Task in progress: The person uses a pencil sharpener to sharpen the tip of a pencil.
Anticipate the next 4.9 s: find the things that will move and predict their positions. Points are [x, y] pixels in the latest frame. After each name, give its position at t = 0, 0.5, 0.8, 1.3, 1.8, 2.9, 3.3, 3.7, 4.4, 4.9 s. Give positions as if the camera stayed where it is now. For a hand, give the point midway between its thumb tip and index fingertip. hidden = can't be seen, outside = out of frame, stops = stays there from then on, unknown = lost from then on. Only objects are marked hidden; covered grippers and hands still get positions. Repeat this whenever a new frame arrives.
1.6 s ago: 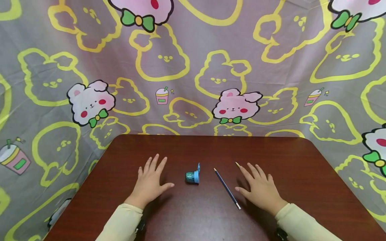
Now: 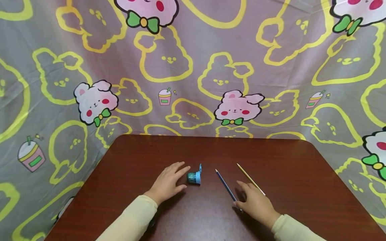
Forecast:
blue pencil sharpener with flip lid: [195, 177] [195, 177] [195, 177] [195, 177] [196, 178] [197, 178] [198, 177] [196, 175] [190, 165] [187, 166]
blue striped pencil: [229, 189] [229, 189] [229, 189] [229, 189] [229, 189] [228, 188] [231, 186] [232, 182] [234, 176] [234, 172]
left hand: [188, 178] [190, 177] [192, 177] [194, 178] [195, 181] [196, 181] [196, 180] [195, 178] [190, 170] [186, 170]
right hand: [235, 193] [236, 198] [236, 198] [236, 202] [235, 203] [237, 201] [240, 197] [242, 192] [247, 184] [248, 182]

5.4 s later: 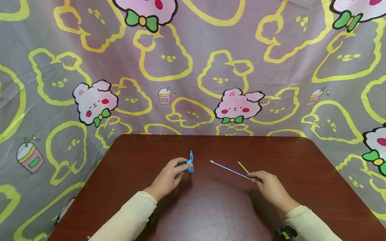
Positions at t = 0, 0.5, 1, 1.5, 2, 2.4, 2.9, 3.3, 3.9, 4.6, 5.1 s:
blue pencil sharpener with flip lid: [189, 166] [191, 170] [191, 170] [192, 171] [194, 173] [194, 174] [194, 174] [193, 174] [194, 176] stops
blue striped pencil: [233, 171] [232, 172] [227, 175] [224, 177] [221, 176] stops
left hand: [188, 170] [190, 173] [190, 175] [190, 175] [192, 177] [193, 179] stops
right hand: [250, 179] [249, 178] [245, 180] [241, 180] [240, 179] [240, 179] [238, 179] stops

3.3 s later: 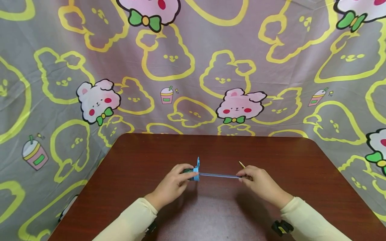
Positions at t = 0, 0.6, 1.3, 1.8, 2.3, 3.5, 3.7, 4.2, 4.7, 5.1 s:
blue pencil sharpener with flip lid: [195, 173] [195, 175] [195, 176] [195, 177] [195, 179] [195, 180] stops
blue striped pencil: [221, 176] [221, 175] [220, 177] [220, 178] [220, 181] [219, 182] [218, 178] [219, 183] [216, 179] [217, 183]
right hand: [238, 179] [237, 177] [236, 179] [237, 180] [236, 183] [235, 186] [233, 181] [233, 187] [232, 181] [231, 188]

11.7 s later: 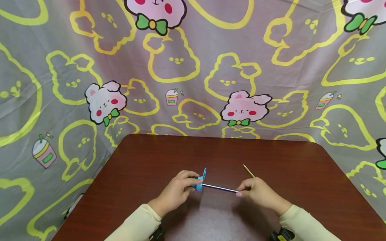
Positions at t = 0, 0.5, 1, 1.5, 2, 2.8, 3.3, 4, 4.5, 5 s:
blue striped pencil: [222, 189] [220, 183] [218, 188] [219, 181] [220, 187] [221, 192] [220, 182] [219, 181] [220, 190] [220, 183]
right hand: [235, 195] [233, 185] [231, 193] [233, 182] [233, 192] [235, 198] [234, 185] [231, 182] [233, 195] [234, 184]

